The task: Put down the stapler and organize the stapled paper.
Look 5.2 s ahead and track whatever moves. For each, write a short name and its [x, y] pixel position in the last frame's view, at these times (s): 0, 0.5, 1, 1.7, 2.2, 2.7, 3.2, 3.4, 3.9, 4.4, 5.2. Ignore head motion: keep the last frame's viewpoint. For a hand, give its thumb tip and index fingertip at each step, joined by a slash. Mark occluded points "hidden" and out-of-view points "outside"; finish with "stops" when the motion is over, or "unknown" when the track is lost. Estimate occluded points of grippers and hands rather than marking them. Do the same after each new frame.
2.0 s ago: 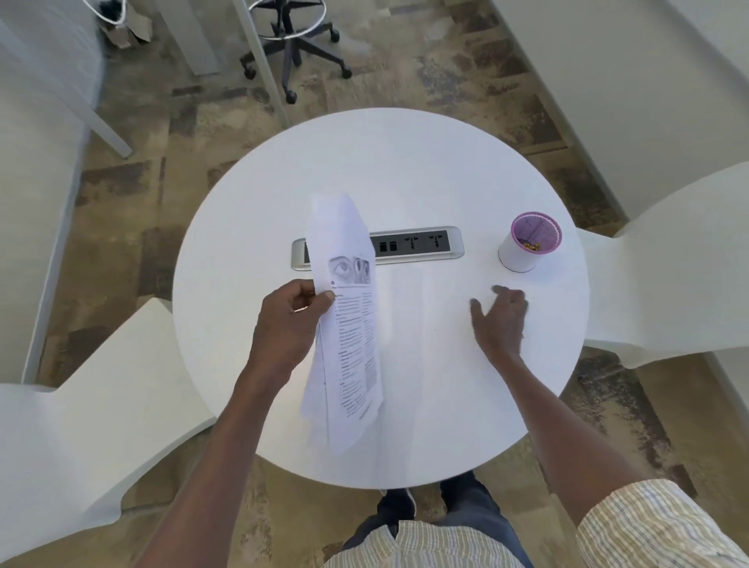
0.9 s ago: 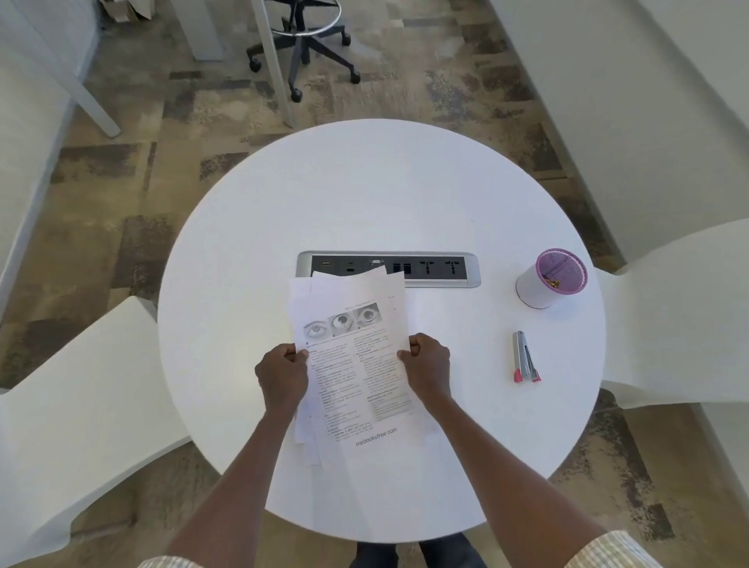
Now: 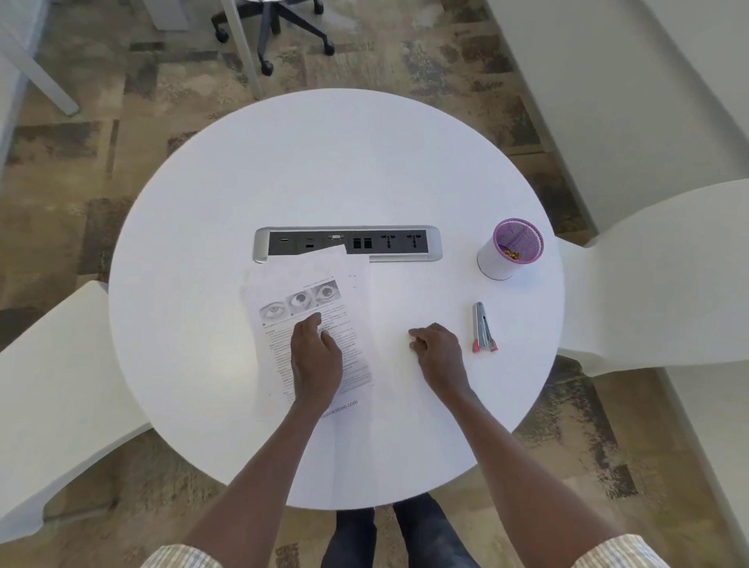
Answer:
stack of printed papers: [311, 337] [311, 337] [311, 337] [311, 337] [311, 337] [311, 337] [311, 337] [311, 337] [311, 337] [326, 338] [328, 343]
left hand: [321, 334]/[318, 318] [361, 323]/[352, 297] [384, 320]/[367, 292] [379, 316]/[369, 295] [381, 317]/[367, 292] [381, 317]/[368, 293] [381, 317]/[368, 294] [380, 317]/[368, 294] [333, 310]/[303, 288] [275, 300]/[239, 296] [310, 307]/[295, 311]
right hand: [419, 346]/[412, 337] [416, 336]/[418, 344] [424, 329]/[413, 332] [416, 326]/[416, 337] [443, 309]/[436, 315] [535, 243]/[523, 255] [536, 247]/[528, 246] [525, 245]/[517, 239] [439, 303]/[429, 299] [384, 350]/[375, 309] [357, 346]/[369, 312]

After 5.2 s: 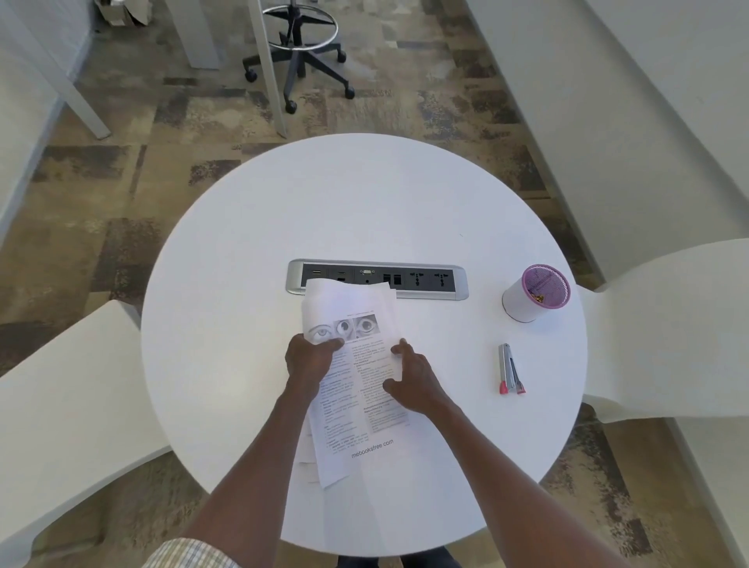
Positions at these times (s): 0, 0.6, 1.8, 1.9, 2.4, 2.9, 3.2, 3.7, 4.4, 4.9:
stack of printed papers: [355, 377] [378, 350] [390, 323] [391, 321] [398, 337] [398, 321] [393, 335] [373, 297] [410, 293] [412, 306]
left hand: [343, 340]/[326, 343] [356, 330]/[348, 320] [342, 309]/[336, 290] [340, 308]/[337, 288] [347, 322]/[342, 307] [338, 311]/[336, 307] [334, 327]/[339, 331] [311, 308]/[320, 300] [267, 274]/[318, 276] [349, 303]/[344, 297]
right hand: [387, 382]/[398, 348] [408, 348]/[422, 323] [425, 324]/[429, 305] [428, 321]/[431, 305] [436, 326]/[453, 294] [435, 316]/[444, 297] [431, 336]/[436, 319] [463, 334]/[465, 319] [495, 306]/[486, 277] [494, 314]/[494, 298]

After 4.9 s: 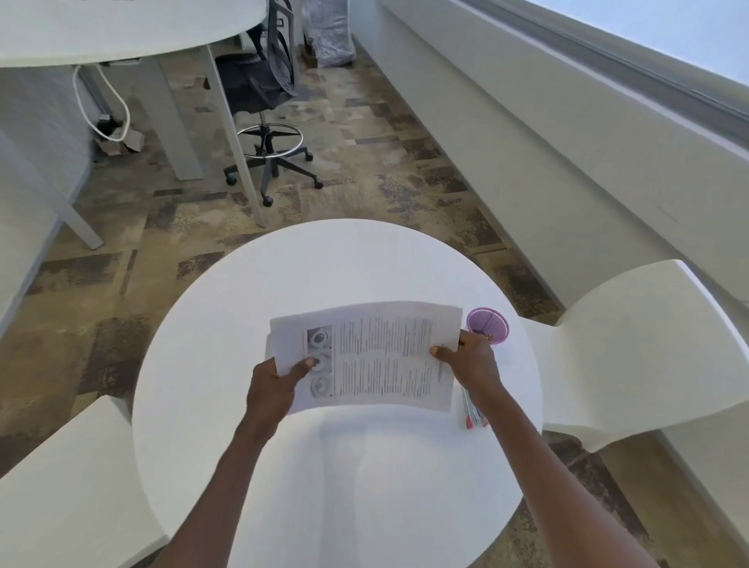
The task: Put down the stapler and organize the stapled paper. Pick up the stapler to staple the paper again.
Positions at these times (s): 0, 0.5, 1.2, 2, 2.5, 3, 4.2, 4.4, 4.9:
stack of printed papers: [367, 356] [366, 366] [348, 363] [341, 355] [362, 382] [372, 380] [392, 378] [393, 378] [399, 378]
left hand: [313, 360]/[309, 356] [323, 389]/[310, 382] [310, 393]/[305, 385] [337, 388]/[335, 386] [392, 428]/[387, 429] [404, 413]/[395, 414] [416, 386]/[409, 387] [417, 387]/[409, 388] [423, 386]/[413, 383]
right hand: [435, 353]/[434, 340] [418, 387]/[418, 376] [428, 367]/[458, 359] [377, 428]/[379, 420] [399, 424]/[402, 423] [458, 419]/[493, 411] [458, 383]/[448, 378] [451, 396]/[444, 383] [447, 394]/[439, 380]

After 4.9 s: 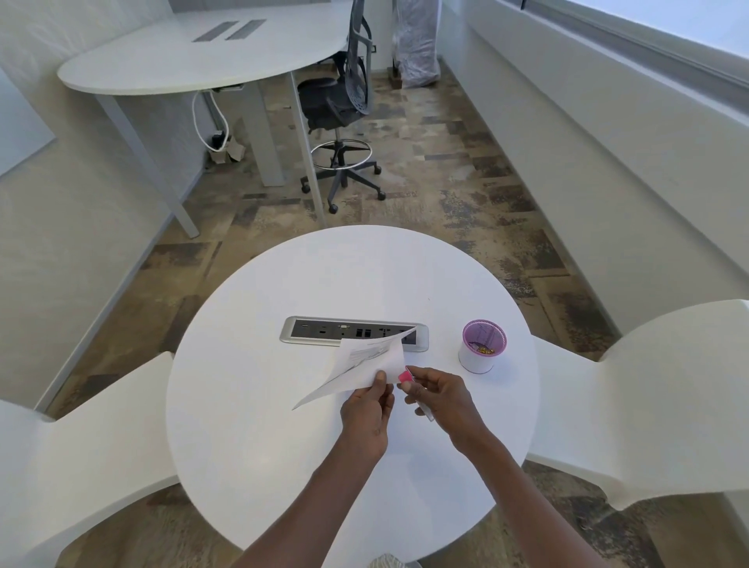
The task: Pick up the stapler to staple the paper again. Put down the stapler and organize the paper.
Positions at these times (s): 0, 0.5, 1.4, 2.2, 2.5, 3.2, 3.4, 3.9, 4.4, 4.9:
stack of printed papers: [366, 364] [368, 363] [362, 356] [360, 326] [340, 337] [301, 361] [314, 381] [333, 407] [339, 417] [337, 414]
silver and pink stapler: [417, 395] [412, 393] [437, 404] [460, 404] [459, 407] [456, 415] stops
left hand: [385, 375]/[381, 373] [382, 373]/[380, 371] [374, 376]/[371, 372] [335, 329]/[335, 316] [313, 306]/[312, 297] [251, 289]/[251, 280] [277, 329]/[280, 319] [290, 430]/[288, 433] [293, 438]/[284, 437] [296, 436]/[292, 442]
right hand: [401, 384]/[400, 372] [396, 380]/[395, 379] [428, 402]/[430, 397] [454, 408]/[469, 406] [414, 378]/[449, 359] [354, 388]/[349, 380] [364, 404]/[358, 398] [376, 430]/[374, 430] [379, 436]/[392, 428] [369, 438]/[387, 432]

